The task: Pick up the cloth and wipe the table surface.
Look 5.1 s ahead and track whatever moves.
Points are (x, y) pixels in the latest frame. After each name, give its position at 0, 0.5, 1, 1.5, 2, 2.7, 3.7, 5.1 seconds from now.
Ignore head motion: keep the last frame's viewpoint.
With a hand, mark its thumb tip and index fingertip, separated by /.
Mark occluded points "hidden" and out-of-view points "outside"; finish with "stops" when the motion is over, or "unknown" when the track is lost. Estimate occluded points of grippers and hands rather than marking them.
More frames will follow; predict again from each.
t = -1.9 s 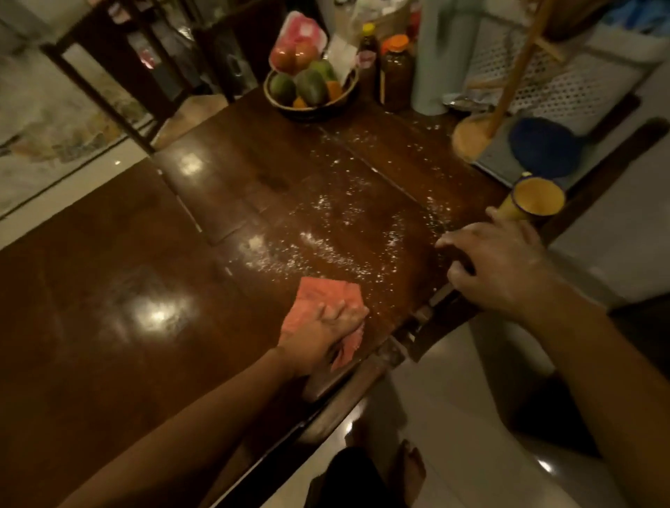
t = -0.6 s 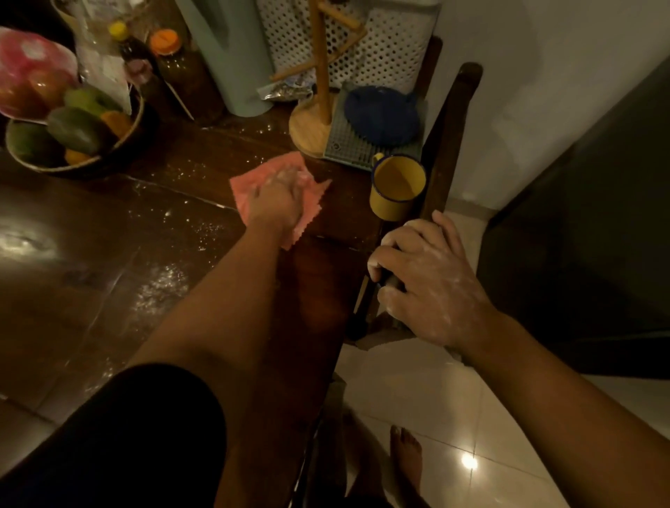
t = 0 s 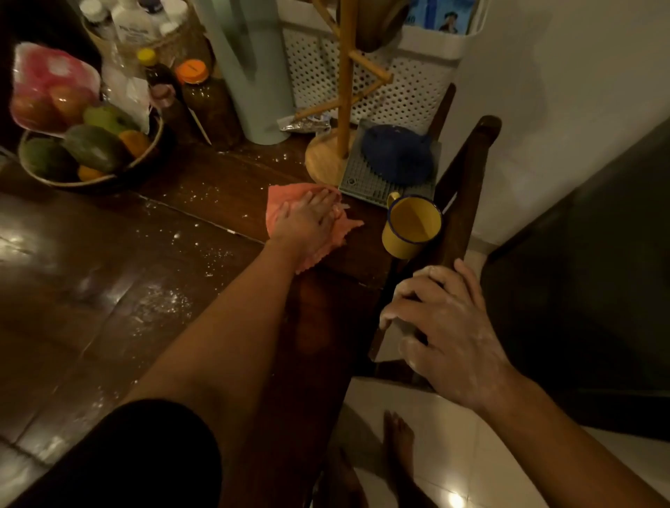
orange-pink cloth: (309, 220) (284, 207) (264, 175) (264, 172) (252, 181) (224, 184) (208, 184) (160, 295)
left hand: (335, 221)/(335, 193) (304, 197)/(302, 182) (281, 162)/(267, 147) (277, 161)/(277, 144) (270, 172)/(268, 153) (240, 168)/(233, 150) (218, 172)/(221, 153) (151, 290)/(172, 266)
right hand: (403, 337)/(384, 331) (400, 316)/(389, 306) (424, 238)/(411, 226) (421, 241)/(407, 234) (414, 252)/(400, 240) (289, 248)/(288, 217) (289, 247)/(287, 216) (295, 242)/(287, 214)

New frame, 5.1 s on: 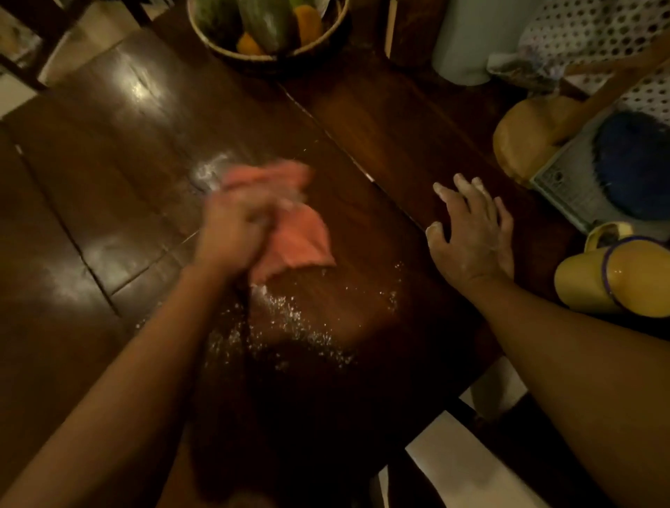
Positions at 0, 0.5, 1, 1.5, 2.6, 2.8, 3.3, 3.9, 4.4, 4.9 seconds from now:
orange-pink cloth: (274, 220) (188, 340) (214, 371) (325, 316) (364, 297) (290, 339) (391, 330) (474, 332) (371, 268) (214, 323)
left hand: (267, 209)/(297, 193) (182, 339)/(204, 297) (223, 352)/(229, 312) (337, 343)/(363, 312) (387, 319)/(414, 288) (302, 339)/(325, 316) (434, 369)/(441, 319) (491, 336)/(515, 327) (383, 254)/(397, 224) (220, 318)/(223, 277)
right hand: (437, 224)/(443, 186) (437, 227)/(447, 189) (428, 249)/(441, 208) (427, 249)/(442, 208) (431, 250)/(438, 208) (426, 246)/(432, 204) (596, 375)/(564, 339) (642, 424)/(609, 374) (587, 395)/(562, 329) (324, 337)/(315, 278)

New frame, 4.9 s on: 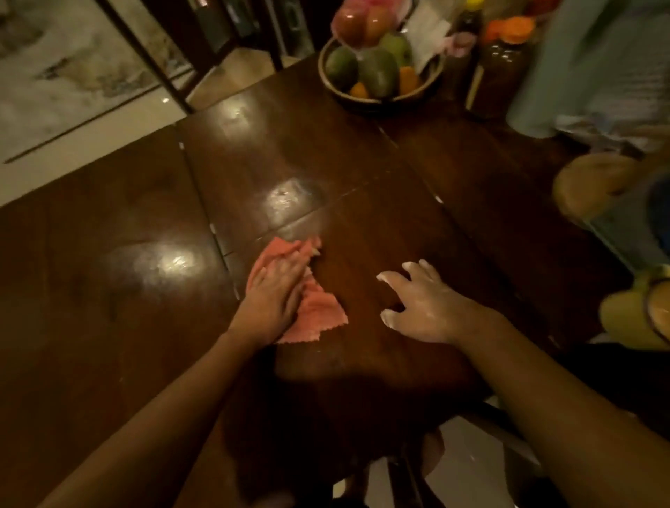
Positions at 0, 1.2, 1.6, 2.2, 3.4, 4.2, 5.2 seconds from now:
orange-pink cloth: (295, 289) (99, 360) (81, 474) outside (255, 401) (380, 212) (345, 409)
left hand: (301, 285)/(308, 256) (106, 357)/(112, 330) (87, 467)/(104, 430) outside (273, 429)/(290, 387) (412, 207)/(412, 181) (338, 453)/(376, 446)
right hand: (383, 310)/(382, 267) (322, 281)/(335, 247) (171, 380)/(169, 334) (165, 379)/(155, 342) (371, 315)/(365, 284) (410, 296)/(434, 265) (417, 417)/(403, 401)

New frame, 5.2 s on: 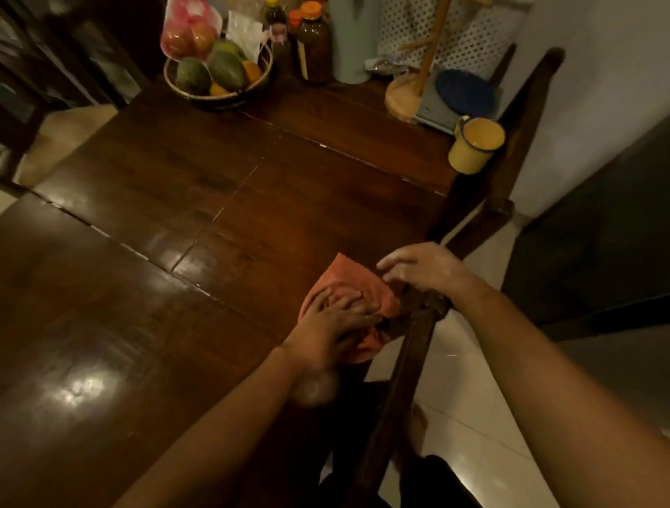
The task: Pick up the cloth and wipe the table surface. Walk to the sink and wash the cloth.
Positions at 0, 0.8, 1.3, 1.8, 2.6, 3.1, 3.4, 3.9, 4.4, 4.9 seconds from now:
orange-pink cloth: (348, 307) outside outside outside hidden hidden hidden hidden hidden hidden
left hand: (361, 337)/(382, 316) outside outside outside unknown
right hand: (395, 265)/(381, 264) outside outside outside unknown

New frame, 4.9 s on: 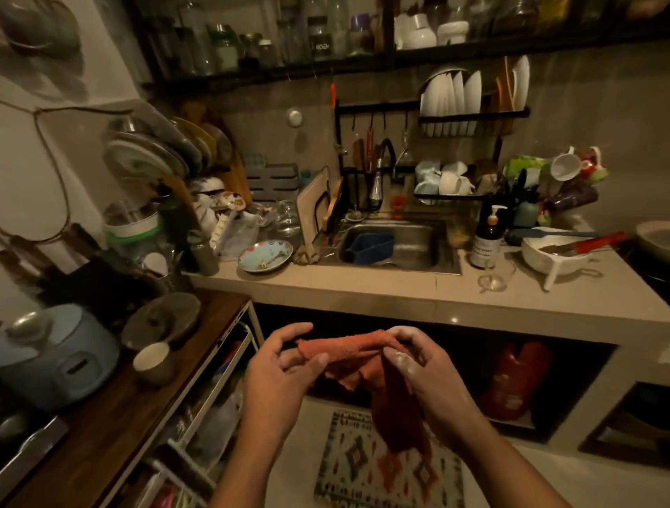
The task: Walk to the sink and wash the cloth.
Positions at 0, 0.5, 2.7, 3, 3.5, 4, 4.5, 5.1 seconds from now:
orange-pink cloth: (375, 377) (381, 251) (380, 218) (370, 225) (371, 229) (375, 231) (378, 235) (380, 239)
left hand: (325, 360)/(312, 328) (357, 230)/(360, 217) (390, 194)/(395, 191) (368, 222)/(373, 235) (370, 228)/(377, 226) (379, 228)/(379, 228) (376, 240)/(378, 237) (368, 240)/(367, 243)
right hand: (387, 349)/(380, 337) (397, 237)/(392, 233) (384, 208)/(382, 208) (372, 209)/(371, 210) (378, 218)/(376, 224) (382, 227)/(379, 225) (380, 231)/(379, 230) (386, 224)/(379, 234)

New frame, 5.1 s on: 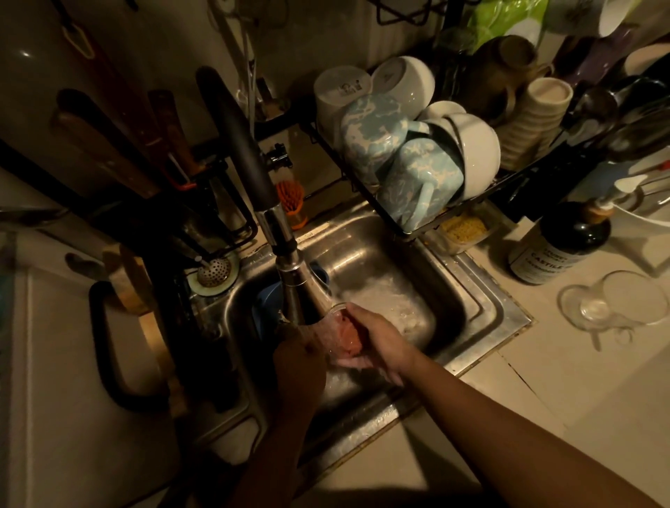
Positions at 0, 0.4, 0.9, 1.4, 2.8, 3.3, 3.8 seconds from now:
left hand: (309, 344)/(306, 346) (317, 332)/(304, 333) (311, 322)/(318, 324) (325, 337)/(327, 321) (334, 320)/(319, 312) (326, 321)/(319, 311) (338, 345)/(332, 325)
right hand: (340, 305)/(330, 326) (331, 335)/(335, 344) (348, 329)/(338, 321) (344, 313)/(329, 316) (342, 329)/(334, 319) (336, 311)/(328, 317) (338, 330)/(326, 321)

